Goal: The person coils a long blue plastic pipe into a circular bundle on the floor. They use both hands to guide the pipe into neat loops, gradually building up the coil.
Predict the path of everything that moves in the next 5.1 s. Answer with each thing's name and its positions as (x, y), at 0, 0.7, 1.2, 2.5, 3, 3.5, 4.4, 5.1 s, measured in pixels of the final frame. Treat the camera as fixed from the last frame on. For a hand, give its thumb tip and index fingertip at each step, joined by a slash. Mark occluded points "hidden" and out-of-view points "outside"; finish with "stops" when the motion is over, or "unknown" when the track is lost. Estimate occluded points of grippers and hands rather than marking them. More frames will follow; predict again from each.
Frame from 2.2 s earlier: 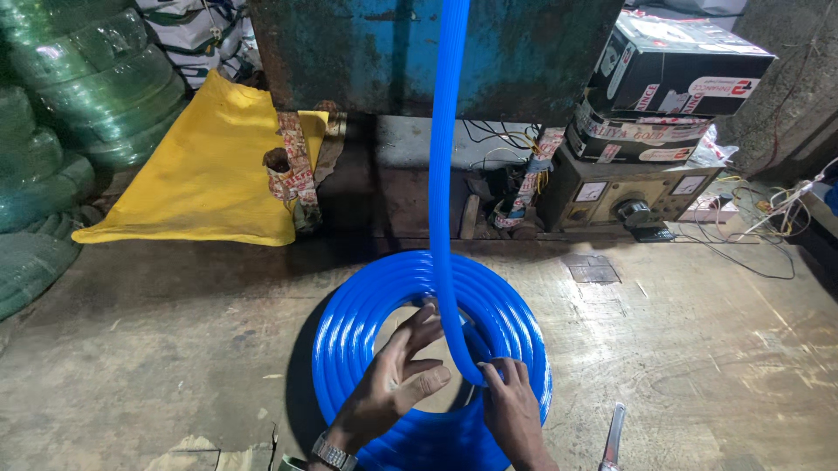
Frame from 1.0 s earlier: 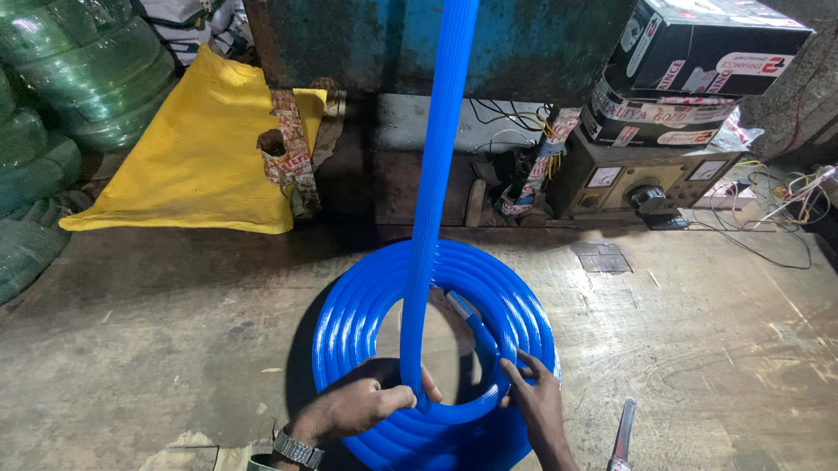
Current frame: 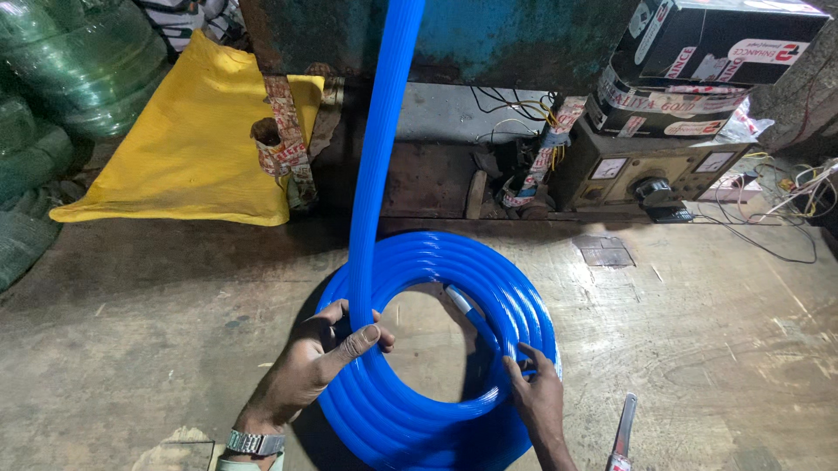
left hand: (377, 327)/(386, 333) (378, 334)/(393, 333) (360, 314)/(374, 327) (363, 320)/(345, 297) (365, 320)/(353, 294) (369, 320)/(355, 296) (367, 322)/(357, 297) (369, 321)/(369, 301)
right hand: (507, 358)/(517, 344) (506, 357)/(517, 342) (504, 358)/(514, 344) (430, 422)/(423, 395) (425, 423)/(423, 399) (419, 422)/(420, 394) (401, 138)/(420, 99) (469, 139)/(484, 117)

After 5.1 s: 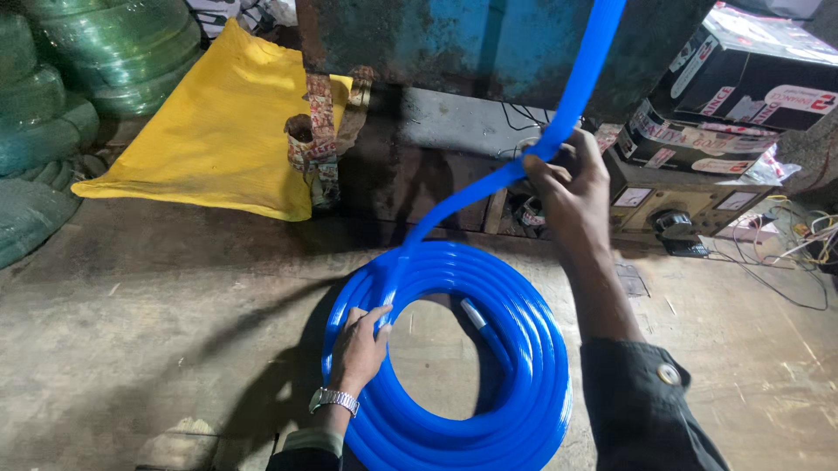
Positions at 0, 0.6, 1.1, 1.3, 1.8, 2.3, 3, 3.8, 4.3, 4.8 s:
long blue plastic pipe: (440, 268) (455, 270) (452, 269) (450, 271) (450, 271) (447, 272) (446, 270) (450, 270) (459, 272) (457, 273)
right hand: (525, 157)/(542, 136) (592, 213)/(622, 195) (591, 229)/(625, 218) (576, 240)/(608, 229) (572, 268)/(603, 260) (558, 289)/(587, 284) (562, 307)/(587, 303) (552, 338)/(576, 331) (553, 345)/(577, 342) (551, 357)/(576, 353)

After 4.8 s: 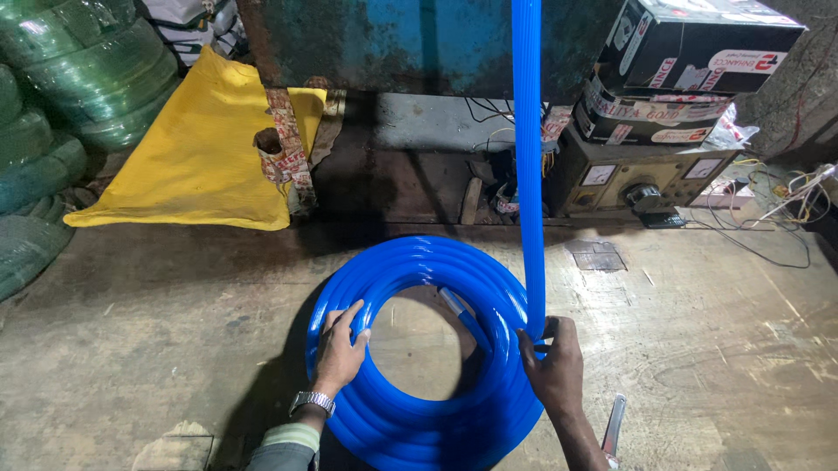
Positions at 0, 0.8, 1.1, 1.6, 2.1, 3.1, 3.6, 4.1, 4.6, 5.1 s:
left hand: (366, 332)/(360, 303) (356, 330)/(354, 310) (355, 328)/(358, 311) (388, 348)/(394, 336) (433, 381)/(438, 332) (442, 393)/(462, 397) (364, 367)/(380, 300) (347, 337)/(368, 338) (366, 342)/(387, 348) (352, 332)/(378, 335)
right hand: (517, 333)/(540, 328) (515, 359)/(524, 346) (512, 372)/(530, 347) (507, 402)/(519, 358) (472, 402)/(471, 371) (505, 364)/(526, 348) (514, 361)/(531, 347) (515, 354)/(533, 331) (504, 372)/(526, 348) (501, 376)/(519, 347)

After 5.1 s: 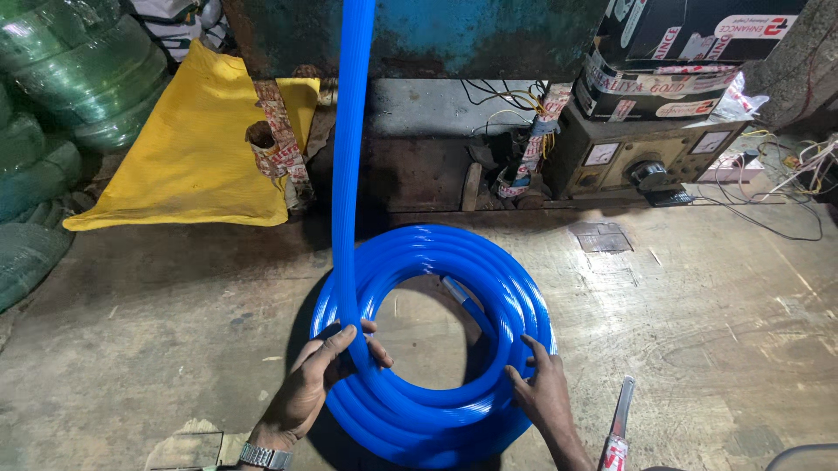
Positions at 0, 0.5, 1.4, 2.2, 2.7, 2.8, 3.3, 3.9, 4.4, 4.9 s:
long blue plastic pipe: (426, 251) (425, 252) (421, 255) (422, 255) (423, 255) (421, 255) (422, 255) (413, 252) (397, 249) (406, 251)
left hand: (351, 327)/(378, 329) (350, 322)/(372, 322) (347, 323)/(356, 333) (344, 326)/(336, 315) (349, 323)/(334, 304) (349, 324)/(335, 304) (354, 326)/(342, 291) (352, 325)/(345, 293) (350, 323)/(347, 289) (350, 323)/(354, 297)
right hand: (507, 364)/(524, 334) (502, 371)/(522, 337) (462, 397)/(461, 384) (442, 420)/(432, 408) (442, 416)/(419, 403) (440, 416)/(418, 404) (433, 409)/(427, 412) (378, 110)/(402, 64) (384, 63)/(388, 30) (491, 122)/(509, 100)

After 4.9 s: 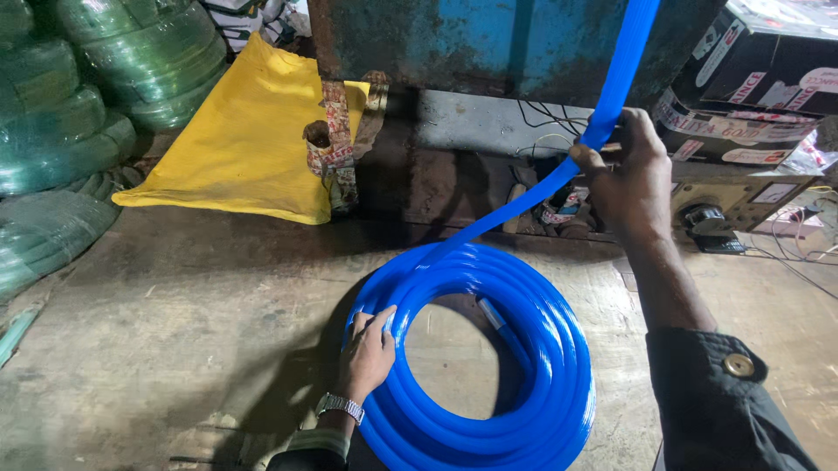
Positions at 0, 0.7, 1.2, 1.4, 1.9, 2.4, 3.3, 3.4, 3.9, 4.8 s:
long blue plastic pipe: (461, 268) (465, 269) (466, 270) (467, 270) (469, 270) stops
right hand: (577, 148)/(601, 129) (583, 204)/(606, 189) (562, 232)/(583, 214) (578, 241)/(593, 224) (570, 262)/(585, 244) (592, 279)/(608, 264) (591, 299)/(602, 285) (585, 301)/(598, 285) (586, 310)/(600, 294) (582, 332)/(604, 313)

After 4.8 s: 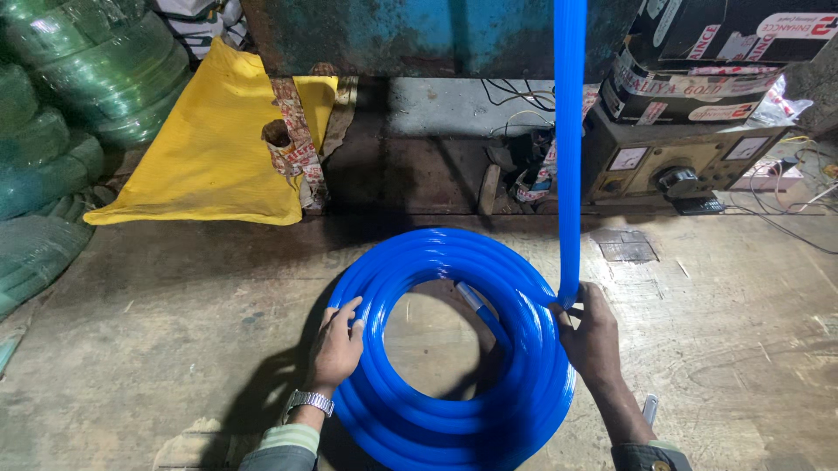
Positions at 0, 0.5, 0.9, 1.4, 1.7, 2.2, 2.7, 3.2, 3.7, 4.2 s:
long blue plastic pipe: (441, 255) (439, 257) (439, 260) (446, 264) (451, 270) (499, 285) (461, 269) (471, 282) (466, 274) (463, 271)
left hand: (356, 324)/(360, 298) (363, 333)/(357, 307) (368, 352)/(356, 316) (373, 374)/(361, 342) (392, 366)/(397, 353) (574, 210)/(534, 222) (487, 297)/(513, 308) (529, 362)/(512, 412) (509, 376)/(505, 418) (496, 389)/(498, 435)
right hand: (550, 305)/(570, 284) (551, 316)/(570, 297) (554, 318)/(564, 299) (580, 341)/(586, 318) (563, 359)/(572, 342) (553, 386)/(544, 361) (553, 348)/(556, 338) (548, 363)/(556, 339) (558, 367)/(563, 343) (539, 367)/(556, 340)

